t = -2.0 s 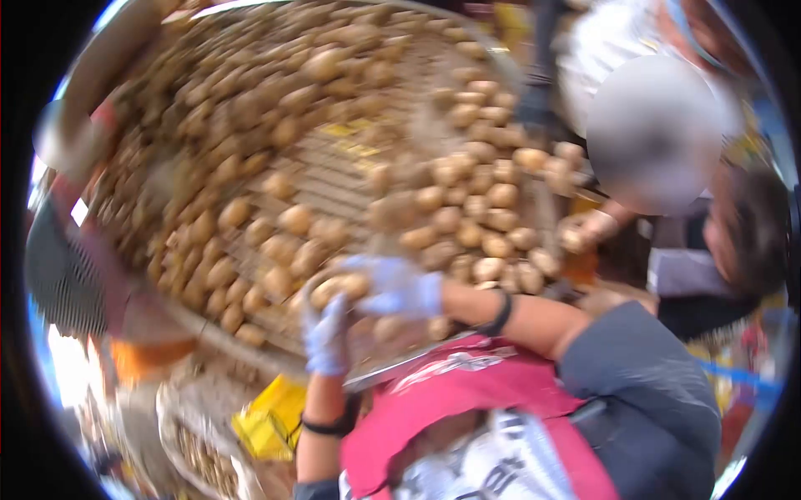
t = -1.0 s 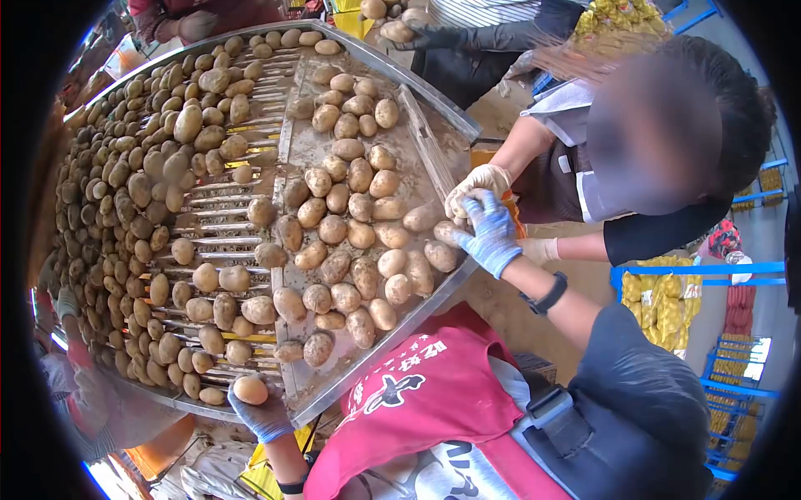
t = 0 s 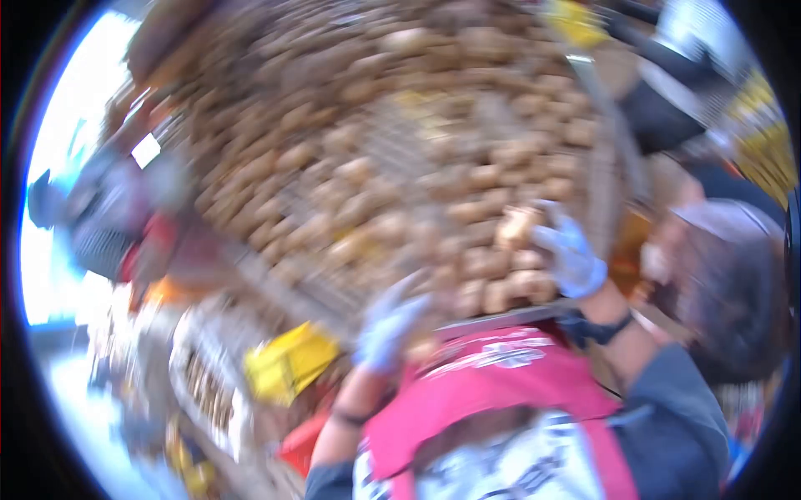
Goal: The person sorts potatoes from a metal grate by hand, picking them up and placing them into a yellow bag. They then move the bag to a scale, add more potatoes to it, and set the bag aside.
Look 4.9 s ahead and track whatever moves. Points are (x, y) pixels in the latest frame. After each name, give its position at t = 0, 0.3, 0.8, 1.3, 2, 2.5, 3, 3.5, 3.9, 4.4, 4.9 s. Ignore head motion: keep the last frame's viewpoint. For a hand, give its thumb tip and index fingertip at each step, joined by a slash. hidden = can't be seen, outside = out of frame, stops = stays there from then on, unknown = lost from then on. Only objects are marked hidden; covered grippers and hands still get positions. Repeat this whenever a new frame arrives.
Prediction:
small round potato: (422, 350) (406, 369) (201, 429) hidden hidden hidden hidden hidden hidden hidden hidden
pale blemished potato: (516, 229) (401, 321) hidden hidden hidden hidden hidden hidden hidden hidden hidden
handful of smooth potatoes: hidden hidden hidden (324, 295) (326, 293) (338, 317) (367, 336) (342, 342) (373, 360) (335, 389) (254, 380)
large oval potato: hidden hidden hidden hidden hidden (358, 254) (378, 288) (392, 274) (366, 318) (325, 353) hidden
left hand: (421, 291)/(423, 276) (399, 327)/(402, 312) (191, 416)/(191, 408) (300, 259)/(322, 250) (293, 273)/(333, 262) (307, 303)/(340, 278) (342, 328)/(369, 290) (327, 338)/(327, 293) (320, 308)/(381, 287) (293, 351)/(334, 324) (238, 378)/(245, 371)
right hand: (534, 238)/(526, 218) (407, 322)/(400, 302) (359, 307)/(346, 284) (313, 245)/(311, 232) (317, 215)/(312, 208) (347, 242)/(337, 236) (363, 255)/(360, 270) (402, 260)/(382, 250) (348, 283)/(339, 275) (316, 344)/(304, 330) (355, 270)/(338, 247)

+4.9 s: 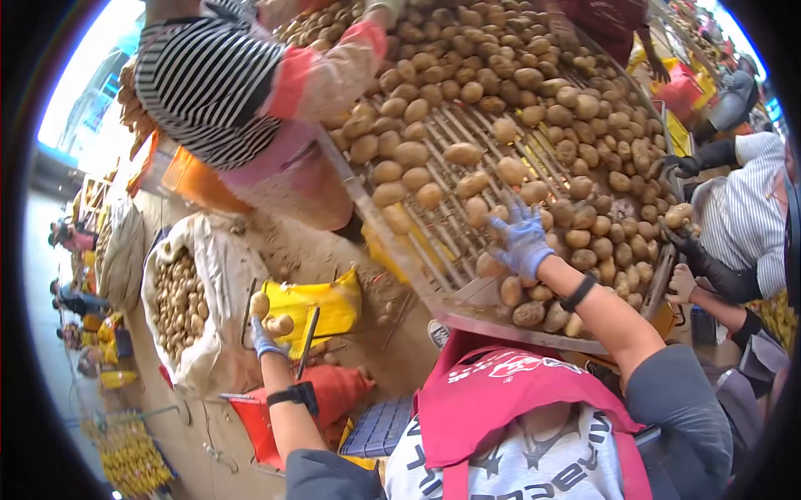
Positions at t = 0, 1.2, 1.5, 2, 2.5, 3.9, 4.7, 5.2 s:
handful of large potatoes: hidden (472, 171) (547, 232) (512, 250) (296, 330) hidden hidden hidden
pair of tan potatoes: hidden hidden hidden hidden hidden hidden (525, 194) (535, 232)
left hand: (254, 307)/(266, 303) (459, 153)/(473, 157) (551, 232)/(523, 182) (512, 293)/(501, 305) (372, 358)/(369, 352) (565, 254)/(555, 238) (521, 170)/(527, 167) (533, 191)/(538, 192)
right hand: (498, 249)/(493, 221) (528, 155)/(519, 148) (534, 225)/(516, 234) (521, 222)/(491, 229) (282, 315)/(285, 314) (568, 203)/(564, 179) (570, 152)/(558, 140) (554, 168)/(550, 158)

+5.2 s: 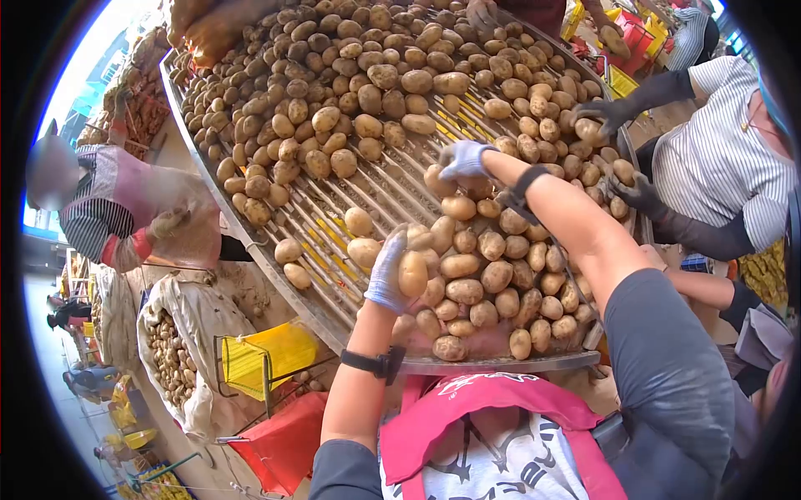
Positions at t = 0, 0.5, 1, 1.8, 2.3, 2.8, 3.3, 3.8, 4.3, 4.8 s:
pair of tan potatoes: (413, 272) (389, 254) (379, 320) (305, 376) (296, 396) (237, 380) hidden hidden hidden hidden
large round brown potato: (441, 179) (424, 221) (407, 295) (352, 342) (287, 388) hidden hidden hidden hidden hidden
pair of oval potatoes: hidden hidden hidden hidden hidden hidden (358, 220) (344, 264) (285, 357) (253, 417)
pair of round potatoes: hidden hidden hidden hidden hidden hidden (457, 192) (437, 206) (331, 318) (266, 369)
left hand: (400, 229)/(414, 223) (366, 217)/(404, 221) (335, 293)/(390, 273) (268, 378)/(308, 330) (265, 390)/(293, 357) (220, 373)/(230, 369) (378, 231)/(357, 205) (307, 238)/(354, 224) (254, 343)/(278, 322) (229, 408)/(239, 386)
right hand: (443, 182)/(442, 168) (405, 208)/(387, 211) (399, 273)/(387, 263) (353, 372)/(342, 305) (299, 409)/(272, 383) (344, 374)/(337, 362) (453, 177)/(448, 176) (439, 215)/(432, 199) (312, 289)/(301, 286) (249, 350)/(253, 358)

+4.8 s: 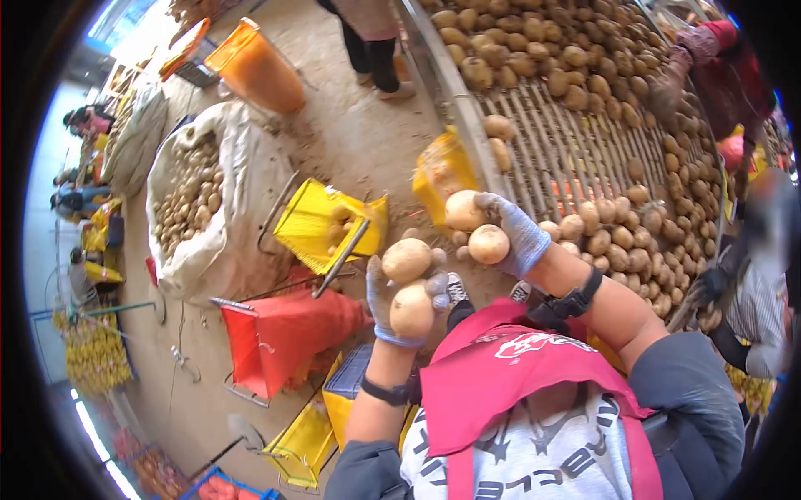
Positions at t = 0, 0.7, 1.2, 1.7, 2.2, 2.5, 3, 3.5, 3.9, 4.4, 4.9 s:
pair of oval potatoes: (409, 285) (292, 249) hidden hidden hidden hidden hidden hidden hidden hidden hidden
pair of round potatoes: (477, 226) (324, 241) hidden hidden hidden hidden hidden hidden hidden hidden hidden
handful of three pale potatoes: hidden hidden hidden (573, 209) (627, 224) (608, 246) (585, 247) (414, 261) (323, 228) hidden hidden
round tan potato: hidden hidden hidden hidden hidden hidden (645, 220) (500, 217) hidden hidden hidden
left hand: (366, 260)/(413, 232) (268, 243)/(284, 238) (518, 143)/(516, 118) (580, 194)/(577, 195) (626, 197)/(632, 208) (612, 220)/(614, 230) (563, 212)/(592, 218) (368, 250)/(402, 234) (296, 223)/(299, 215) (600, 283)/(605, 247) (644, 224)/(642, 210)
right hand: (475, 192)/(453, 206) (321, 236)/(322, 224) (585, 241)/(586, 217) (647, 243)/(648, 225) (657, 218)/(653, 201) (639, 247)/(640, 237) (642, 231)/(643, 208) (504, 218)/(480, 216) (389, 250)/(379, 206) (642, 281)/(642, 267) (658, 233)/(656, 222)

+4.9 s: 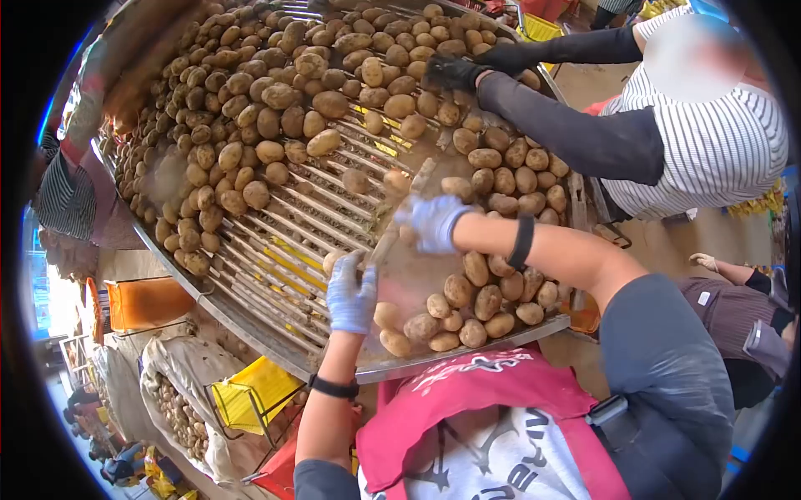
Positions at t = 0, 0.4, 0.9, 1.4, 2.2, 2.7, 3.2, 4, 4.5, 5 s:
handful of small pale potatoes: (335, 262) (399, 185) (366, 176) (331, 166) (301, 401) (289, 488) outside hidden hidden hidden
handful of small brown potatoes: hidden hidden hidden (478, 106) (381, 185) (340, 285) outside hidden hidden hidden
left hand: (371, 261)/(360, 249) (396, 184)/(405, 182) (395, 146)/(385, 115) (324, 146)/(335, 141) (274, 410)/(287, 386) (275, 491)/(274, 480) outside (304, 366)/(280, 342) (404, 288)/(394, 257) (424, 325)/(414, 291)
right hand: (413, 235)/(407, 221) (406, 202)/(406, 180) (435, 124)/(432, 106) (465, 84)/(466, 85) (389, 193)/(395, 173) (311, 272)/(312, 268) outside/(247, 498) (363, 364)/(342, 347) (482, 307)/(475, 290) (397, 227)/(387, 218)

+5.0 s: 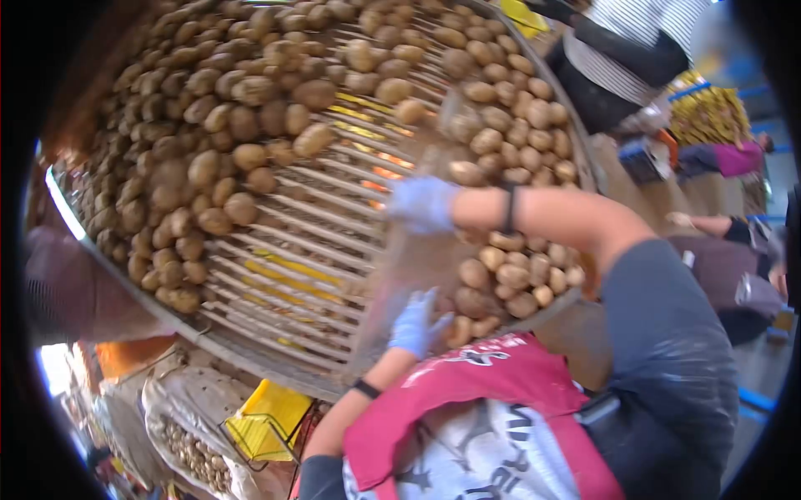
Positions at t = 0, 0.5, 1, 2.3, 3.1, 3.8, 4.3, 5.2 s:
smooth egg-shaped potato: hidden hidden hidden (393, 334) (373, 421) (375, 417) (355, 447) (337, 447)
very large round potato: hidden hidden hidden (408, 287) (342, 382) (334, 386) (310, 413) (299, 412)
dirty brown potato: hidden hidden hidden hidden hidden (364, 241) (332, 402) (328, 388)
left hand: (451, 320)/(434, 287) (166, 216)/(144, 212) (257, 233)/(226, 209) (341, 302)/(374, 300) (301, 396)/(355, 358) (304, 401)/(344, 368) (277, 429)/(310, 395) (262, 428)/(307, 386)
right hand: (410, 222)/(396, 214) (249, 53)/(258, 42) (282, 156)/(284, 139) (413, 279)/(396, 243) (358, 202)/(343, 172) (371, 193)/(337, 250) (348, 420)/(300, 384) (330, 406)/(314, 371)

